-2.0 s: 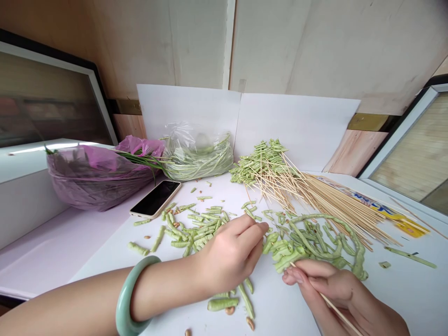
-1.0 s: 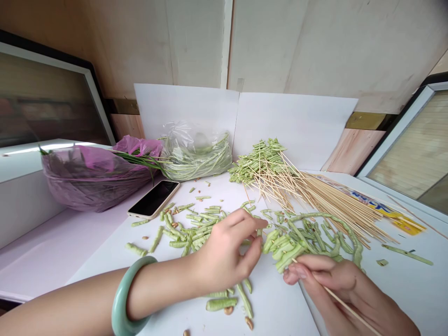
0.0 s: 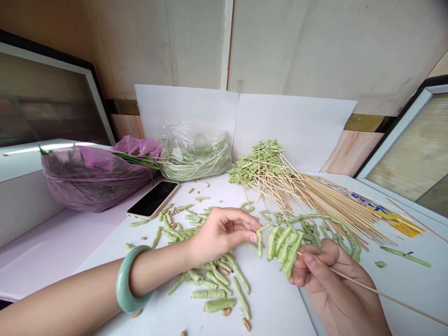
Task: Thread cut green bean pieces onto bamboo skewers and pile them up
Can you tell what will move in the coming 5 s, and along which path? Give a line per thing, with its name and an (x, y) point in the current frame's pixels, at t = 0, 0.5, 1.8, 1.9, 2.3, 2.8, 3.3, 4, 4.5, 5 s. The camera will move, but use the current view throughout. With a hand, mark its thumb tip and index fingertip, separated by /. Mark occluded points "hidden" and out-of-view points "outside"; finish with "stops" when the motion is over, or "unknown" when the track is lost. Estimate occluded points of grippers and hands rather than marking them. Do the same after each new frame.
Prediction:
bamboo skewer with green bean pieces: (328, 268) (326, 275) (251, 198) (248, 198) (240, 213) (248, 225) (245, 224) (246, 225) (267, 215) (266, 212)
thin green bean piece: (260, 244) (257, 245) (220, 181) (212, 173) hidden hidden hidden hidden hidden hidden
left hand: (263, 239)/(264, 231) (262, 243)/(261, 232) (228, 189)/(226, 194) (222, 178)/(220, 185) (216, 172)/(217, 184) (228, 186)/(231, 194) (214, 173)/(223, 191) (215, 173)/(221, 185) (216, 177)/(218, 189) (205, 221)/(214, 220)
right hand: (304, 256)/(316, 271) (302, 258)/(316, 274) (329, 223)/(337, 224) (307, 232)/(309, 229) (278, 263)/(267, 254) (276, 267)/(261, 253) (278, 266)/(263, 254) (280, 267)/(265, 255) (287, 259)/(277, 248) (291, 255)/(280, 249)

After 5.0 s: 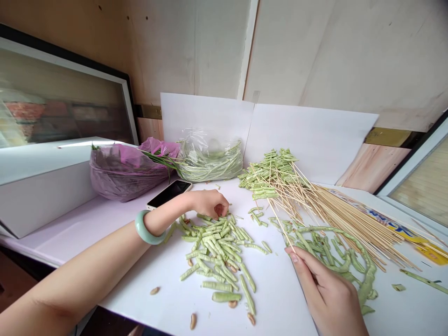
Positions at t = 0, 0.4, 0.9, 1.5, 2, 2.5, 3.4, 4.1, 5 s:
bamboo skewer with green bean pieces: (276, 217) (261, 222) stops
thin green bean piece: hidden (233, 188) (229, 192) (231, 194) (235, 192) (241, 197) hidden hidden hidden
short green bean piece: hidden (225, 176) (222, 175) (227, 178) (237, 186) (241, 191) (236, 195) (237, 195) (237, 189)
left hand: (216, 219)/(225, 218) (227, 184)/(227, 180) (225, 180)/(220, 176) (229, 186)/(225, 182) (239, 192)/(240, 189) (242, 198)/(242, 191) (239, 191)/(225, 168) (239, 185)/(234, 177) (245, 194)/(239, 199)
right hand: (299, 258)/(288, 253) (291, 264)/(278, 255) (290, 266)/(273, 258) (288, 267)/(273, 259) (291, 265)/(278, 257) stops

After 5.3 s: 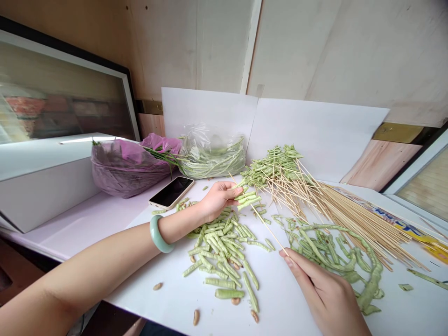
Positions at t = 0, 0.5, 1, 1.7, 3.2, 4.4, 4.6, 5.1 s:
bamboo skewer with green bean pieces: (261, 219) (262, 219) (263, 220) (263, 219) (299, 166) hidden hidden hidden
short green bean piece: (239, 185) (231, 175) (235, 180) (234, 181) hidden hidden hidden hidden
left hand: (246, 187)/(241, 193) (240, 178)/(237, 186) (236, 175)/(237, 186) (246, 192)/(242, 186) (223, 176)/(217, 168) (224, 192)/(234, 183) stops
right hand: (293, 262)/(278, 254) (296, 265)/(281, 256) (296, 263)/(281, 254) (295, 263)/(282, 255) (297, 176)/(301, 174) unknown

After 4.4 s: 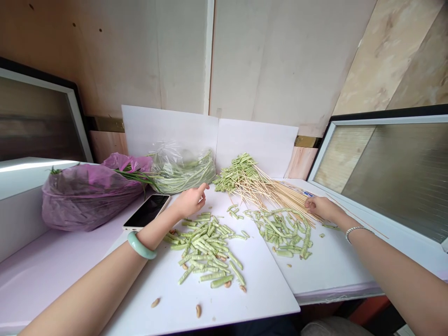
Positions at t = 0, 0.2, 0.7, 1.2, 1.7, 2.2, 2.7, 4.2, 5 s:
bare bamboo skewer: hidden hidden (311, 219) (353, 215) (357, 182) (277, 228) (290, 222) (355, 258) (325, 261)
plump green bean piece: hidden hidden hidden hidden hidden hidden hidden (235, 211) (236, 223)
left hand: (203, 200)/(211, 191) (202, 200)/(210, 191) (202, 202)/(209, 193) (203, 204)/(211, 195) (203, 205)/(211, 198) (208, 209)/(214, 203) (214, 214)/(214, 214) (232, 217)/(232, 214) (241, 227)/(241, 221)

